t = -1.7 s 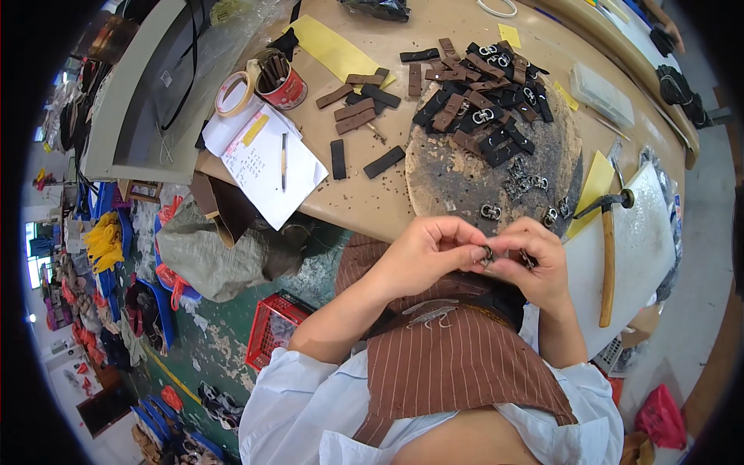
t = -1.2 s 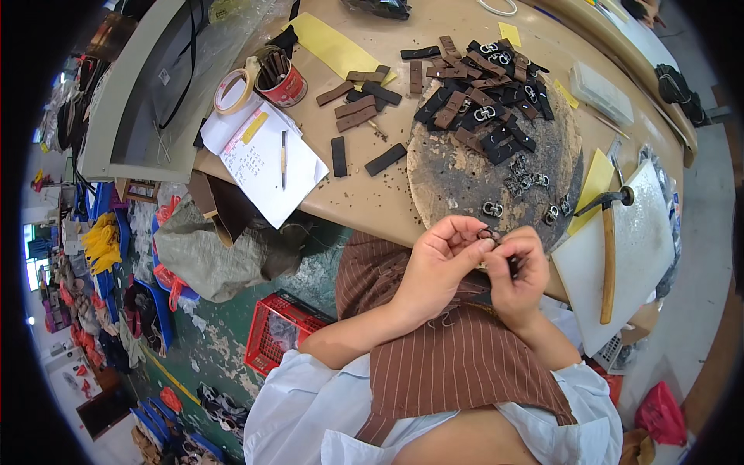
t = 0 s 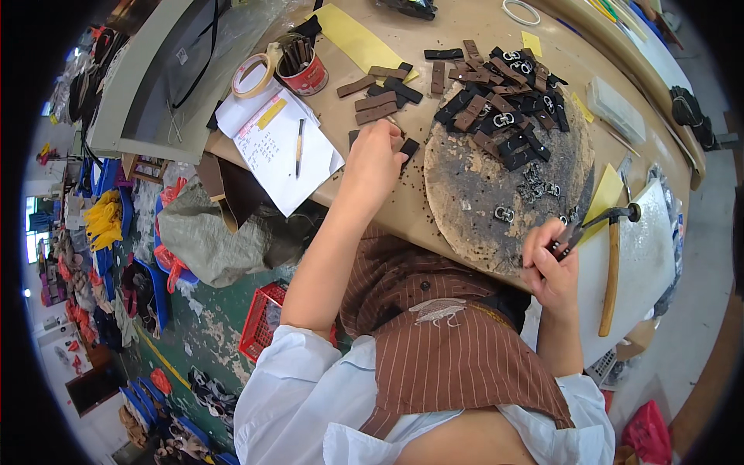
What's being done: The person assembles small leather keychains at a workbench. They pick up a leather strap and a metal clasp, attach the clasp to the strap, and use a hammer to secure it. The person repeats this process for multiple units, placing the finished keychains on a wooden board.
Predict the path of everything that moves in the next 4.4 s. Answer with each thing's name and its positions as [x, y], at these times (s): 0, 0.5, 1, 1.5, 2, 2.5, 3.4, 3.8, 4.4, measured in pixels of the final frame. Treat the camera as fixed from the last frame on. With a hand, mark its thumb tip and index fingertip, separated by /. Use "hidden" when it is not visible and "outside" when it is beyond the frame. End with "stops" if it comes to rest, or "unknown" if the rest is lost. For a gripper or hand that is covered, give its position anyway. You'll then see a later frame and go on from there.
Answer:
thread snips: [566, 242] [526, 230] [557, 252] [549, 248] [541, 232] [528, 231] [530, 234] [538, 243] [498, 242]
black leather strap: [407, 150] [440, 178] [498, 227] [497, 228] [503, 243] [486, 232] [490, 230] [492, 237] [491, 215]
metal clasp: hidden hidden [509, 245] [499, 241] [494, 237] [489, 234] [492, 230] [495, 242] hidden
left hand: [400, 151]/[395, 135] [436, 172]/[446, 168] [486, 229]/[497, 197] [485, 239]/[494, 215] [488, 256]/[504, 221] [482, 243]/[481, 219] [481, 236]/[481, 223] [474, 233]/[493, 231] [470, 223]/[485, 200]
right hand: [542, 248]/[539, 252] [504, 231]/[500, 218] [511, 253]/[520, 244] [503, 248]/[509, 238] [500, 244]/[508, 219] [506, 234]/[502, 225] [503, 235]/[501, 227] [507, 248]/[509, 233] [489, 253]/[498, 239]

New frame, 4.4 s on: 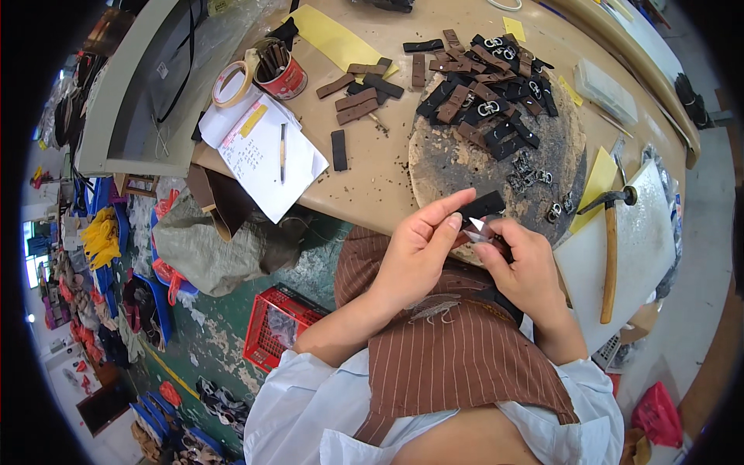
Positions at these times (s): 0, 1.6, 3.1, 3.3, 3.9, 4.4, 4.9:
thread snips: [488, 236] hidden [498, 254] [510, 247] [512, 267] [513, 252] [510, 267]
black leather strap: [479, 208] [482, 215] [477, 158] stops
metal clasp: hidden hidden hidden [480, 233] [477, 256] [475, 237] [475, 263]
left hand: [457, 218]/[472, 193] [463, 224]/[478, 205] [474, 226]/[483, 214] [469, 230]/[479, 219] [467, 253]/[475, 236] [466, 234]/[469, 211] [473, 260]/[471, 221]
right hand: [479, 248]/[488, 232] [514, 230]/[508, 235] [485, 239]/[485, 226] [483, 245]/[486, 220] [478, 264]/[484, 251] [480, 250]/[489, 237] [478, 269]/[483, 259]

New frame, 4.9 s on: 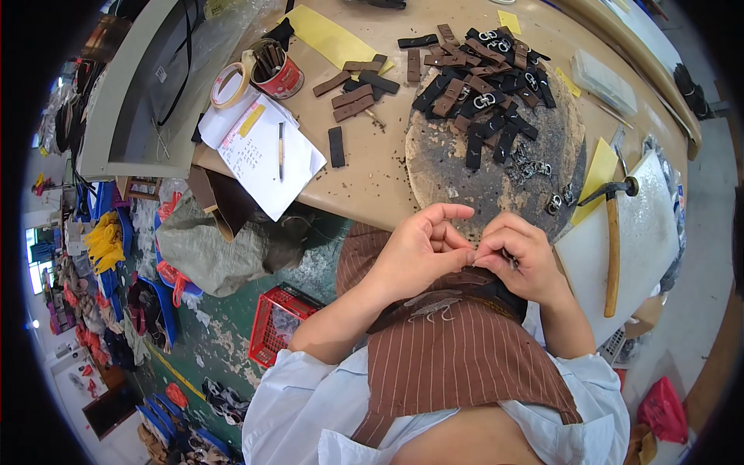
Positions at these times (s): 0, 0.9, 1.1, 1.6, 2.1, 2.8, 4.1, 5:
thread snips: [509, 259] [533, 225] [551, 250] [537, 236] [519, 236] [524, 236] [519, 217] [540, 247]
black leather strap: [336, 146] [332, 136] [440, 188] [478, 217] [472, 223] [479, 227] [477, 223] [476, 245]
metal clasp: [473, 256] [495, 228] [493, 232] [487, 243] [478, 234] [479, 240] [477, 228] hidden
left hand: [472, 253]/[469, 215] [335, 145]/[334, 136] [425, 179]/[429, 170] [461, 218]/[470, 201] [462, 229]/[471, 208] [467, 240]/[476, 223] [469, 238]/[470, 225] [459, 236]/[479, 221]
right hand: [477, 262]/[481, 252] [500, 234]/[501, 217] [504, 263]/[513, 243] [492, 248]/[500, 234] [482, 241]/[486, 229] [483, 247]/[490, 233] [490, 223]/[487, 217] [503, 252]/[494, 234]

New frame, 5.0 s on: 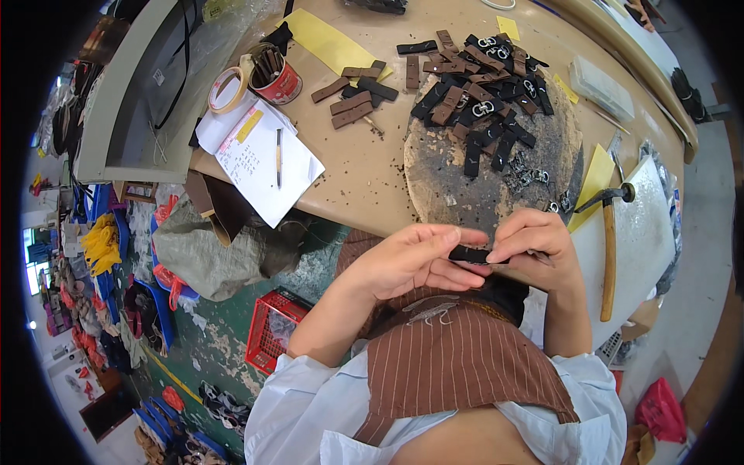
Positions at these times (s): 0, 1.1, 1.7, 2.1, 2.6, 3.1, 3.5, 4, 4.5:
thread snips: [537, 255] [484, 238] [498, 218] [516, 243] [510, 228] [503, 240] [544, 194] [547, 212] [512, 278]
black leather strap: [474, 255] [491, 230] [472, 205] [485, 224] [481, 232] [471, 240] [489, 119] hidden hidden
metal clasp: hidden hidden hidden hidden hidden hidden hidden [513, 204] [473, 264]
left hand: [457, 244]/[477, 229] [462, 233]/[476, 210] [455, 220]/[466, 194] [458, 231]/[473, 206] [460, 236]/[475, 216] [465, 246]/[470, 230] [473, 134]/[466, 115] [490, 218]/[494, 202] [467, 261]/[472, 257]
right hand: [500, 259]/[492, 243] [480, 248]/[483, 260] [489, 225]/[503, 222] [522, 233]/[516, 261] [487, 234]/[494, 239] [488, 242]/[498, 247] [531, 191]/[535, 173] [527, 207]/[532, 199] [485, 273]/[481, 254]

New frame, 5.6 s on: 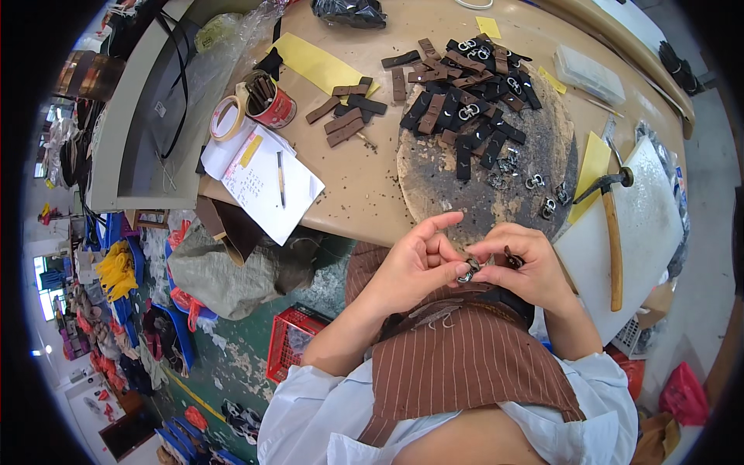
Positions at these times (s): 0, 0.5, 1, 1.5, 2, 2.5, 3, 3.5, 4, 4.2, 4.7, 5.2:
thread snips: [513, 259] [520, 283] [534, 240] [521, 238] [519, 236] [535, 253] [534, 241] [523, 232] [516, 236] [520, 241] [515, 232] [511, 227]
metal clasp: [468, 271] [474, 285] [493, 245] [481, 253] [482, 256] [484, 259] [484, 248] [478, 248] [473, 250] [475, 255] [480, 256] [484, 243]
brown leather strap: [350, 90] [350, 90] [350, 90] [379, 117] [419, 159] [461, 209] [473, 228] [467, 237] [466, 237] [471, 242] [482, 247] [478, 238]
brown leather strap: [322, 109] [322, 109] [322, 109] [331, 162] stops
black leather strap: [367, 105] [367, 105] [367, 105] [391, 151] [377, 153] stops
black leather strap: [363, 86] [363, 86] [363, 86] [382, 134] [371, 141] stops
left hand: [466, 271]/[461, 218] [471, 282]/[469, 236] [428, 153]/[422, 130] [388, 160]/[390, 138] [362, 149]/[373, 134] [449, 204]/[461, 189] [461, 232]/[468, 209] [460, 240]/[467, 223] [459, 245]/[466, 232] [461, 253]/[467, 235] [474, 272]/[470, 223] [460, 255]/[458, 216]
right hand: [479, 279]/[475, 254] [483, 295]/[481, 273] [502, 245]/[507, 243] [497, 252]/[488, 241] [501, 236]/[502, 223] [500, 266]/[508, 249] [494, 252]/[502, 240] [485, 251]/[488, 244] [478, 251]/[480, 242] [482, 259]/[484, 248] [483, 256]/[482, 238] [498, 228]/[487, 225]

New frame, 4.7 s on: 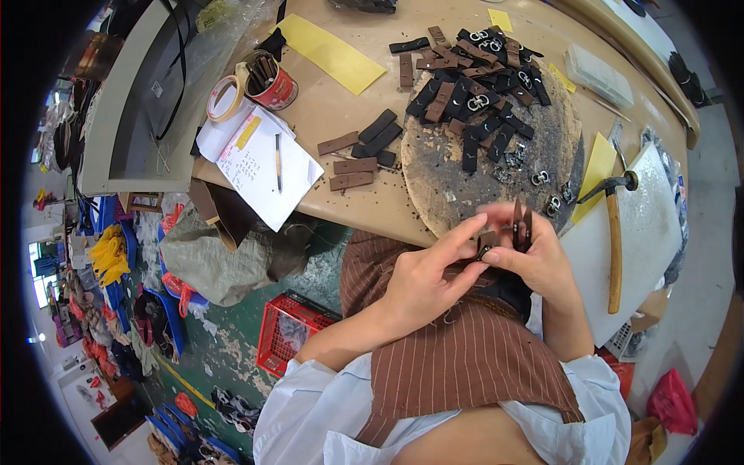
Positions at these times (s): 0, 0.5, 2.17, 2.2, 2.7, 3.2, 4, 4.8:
thread snips: [522, 228] [518, 223] [525, 245] [526, 251] [504, 247] [482, 244] [498, 243] [495, 232]
brown leather strap: [487, 242] [482, 232] [476, 241] [472, 247] [475, 228] [477, 220] [472, 219] [474, 229]
left hand: [478, 267]/[477, 216] [464, 249]/[464, 208] [466, 242]/[478, 227] [465, 241]/[481, 227] [457, 237]/[468, 207] [454, 235]/[464, 203] [452, 232]/[459, 200] [455, 247]/[466, 216]
right hand: [489, 252]/[488, 232] [505, 223]/[494, 219] [493, 248]/[488, 235] [494, 252]/[487, 239] [517, 250]/[506, 237] [479, 256]/[493, 245] [494, 252]/[499, 251] [504, 231]/[515, 264]

